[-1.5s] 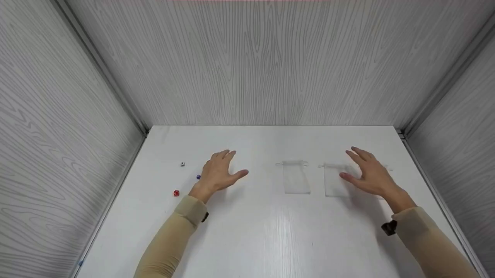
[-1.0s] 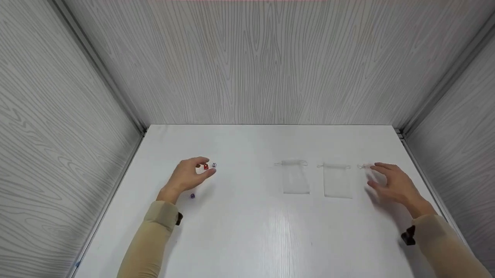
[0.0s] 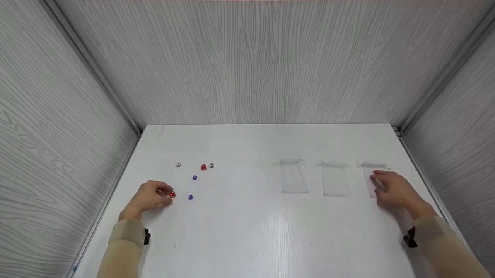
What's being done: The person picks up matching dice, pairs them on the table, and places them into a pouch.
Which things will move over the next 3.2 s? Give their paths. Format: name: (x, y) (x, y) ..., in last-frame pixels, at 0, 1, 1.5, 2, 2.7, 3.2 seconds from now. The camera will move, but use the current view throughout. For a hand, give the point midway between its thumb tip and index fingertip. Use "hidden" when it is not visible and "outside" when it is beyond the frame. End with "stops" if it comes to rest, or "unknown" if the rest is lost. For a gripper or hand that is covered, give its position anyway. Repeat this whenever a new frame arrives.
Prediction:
red die: (172, 195) (187, 182) (227, 187) (254, 193) (265, 206) (265, 206)
left hand: (169, 194) (185, 179) (225, 185) (251, 191) (263, 204) (262, 200)

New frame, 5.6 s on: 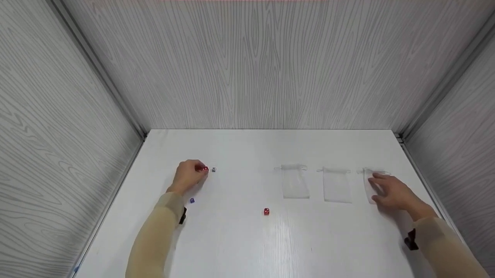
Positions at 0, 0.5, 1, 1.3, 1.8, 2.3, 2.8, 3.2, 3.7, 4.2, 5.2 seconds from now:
red die: (206, 169) (224, 176) (251, 193) (258, 205) (261, 211) stops
sheer white drawstring pouch: (376, 185) (376, 185) (376, 185) (376, 185) (376, 185) (375, 186) (373, 186) (366, 179) (351, 166) (320, 167) (303, 169)
left hand: (204, 166) (223, 173) (250, 191) (257, 201) (260, 209) (261, 207) (257, 196) (264, 188) (281, 176) (296, 166) (291, 160)
right hand: (367, 184) (367, 184) (367, 184) (367, 184) (367, 184) (370, 186) (372, 184) (370, 172) (353, 165) (326, 167) (304, 171)

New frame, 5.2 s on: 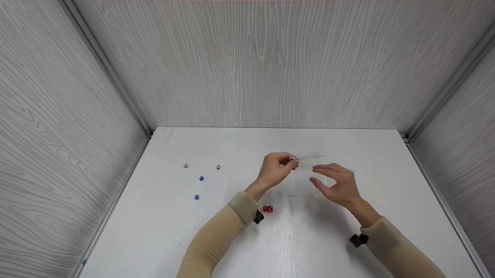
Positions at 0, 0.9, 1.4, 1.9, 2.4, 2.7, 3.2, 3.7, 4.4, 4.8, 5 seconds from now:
sheer white drawstring pouch: (307, 168) (302, 173) (299, 172) (299, 173) (299, 173) (298, 176) (302, 179) (305, 181) stops
left hand: (295, 158) (287, 160) (290, 162) (292, 164) (287, 166) (290, 168) (280, 176) (268, 196) (263, 205) (263, 204) (264, 199)
right hand: (308, 170) (311, 163) (305, 164) (298, 165) (302, 164) (298, 166) (308, 168) (311, 168) stops

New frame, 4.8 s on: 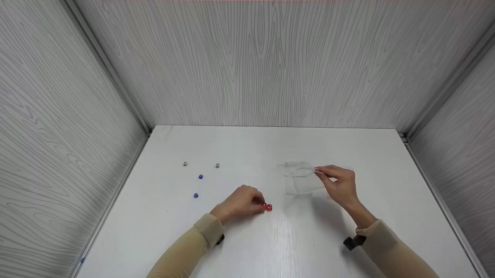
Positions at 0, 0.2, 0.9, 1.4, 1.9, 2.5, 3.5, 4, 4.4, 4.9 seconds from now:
red die: (269, 208) (269, 208) (269, 208) (269, 208) (269, 208) (269, 208) (269, 207) (271, 204) (276, 187) (289, 167)
red die: (264, 206) (264, 199) (279, 171) (295, 168) (306, 194) (308, 193) (310, 188) (309, 187) (307, 188) (304, 189)
left hand: (263, 202) (263, 197) (277, 169) (293, 166) (285, 165) (269, 184) (267, 204) (268, 201) (274, 185) (287, 166)

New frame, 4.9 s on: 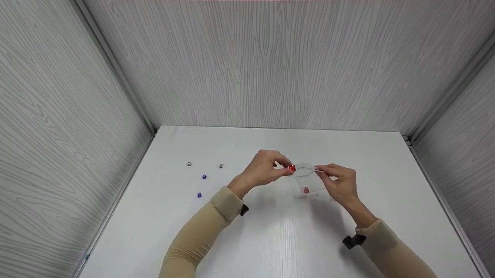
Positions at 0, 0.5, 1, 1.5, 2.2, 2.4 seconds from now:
red die: (292, 168) (299, 180) (301, 190) (290, 190) (292, 187) (302, 184)
red die: (306, 190) (308, 189) (305, 186) (295, 188) (298, 186) (308, 184)
right hand: (312, 166) (311, 166) (312, 164) (310, 169) (328, 167) (343, 166)

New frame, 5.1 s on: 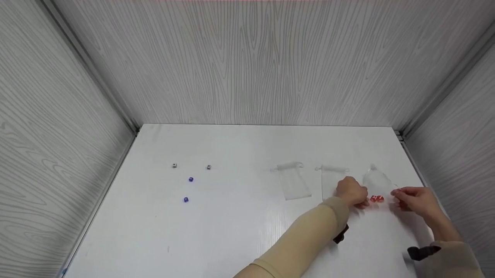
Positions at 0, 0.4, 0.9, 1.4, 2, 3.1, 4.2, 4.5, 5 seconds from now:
blue die: (186, 199) (186, 199) (186, 199) (186, 199) (186, 199) hidden (205, 199) (235, 197) (268, 210)
left hand: (360, 190) (362, 195) (361, 189) (364, 186) (331, 168) (197, 187) (204, 197) (234, 195) (266, 208)
right hand: (387, 190) (386, 195) (384, 191) (387, 185) (369, 172) (325, 185) stops

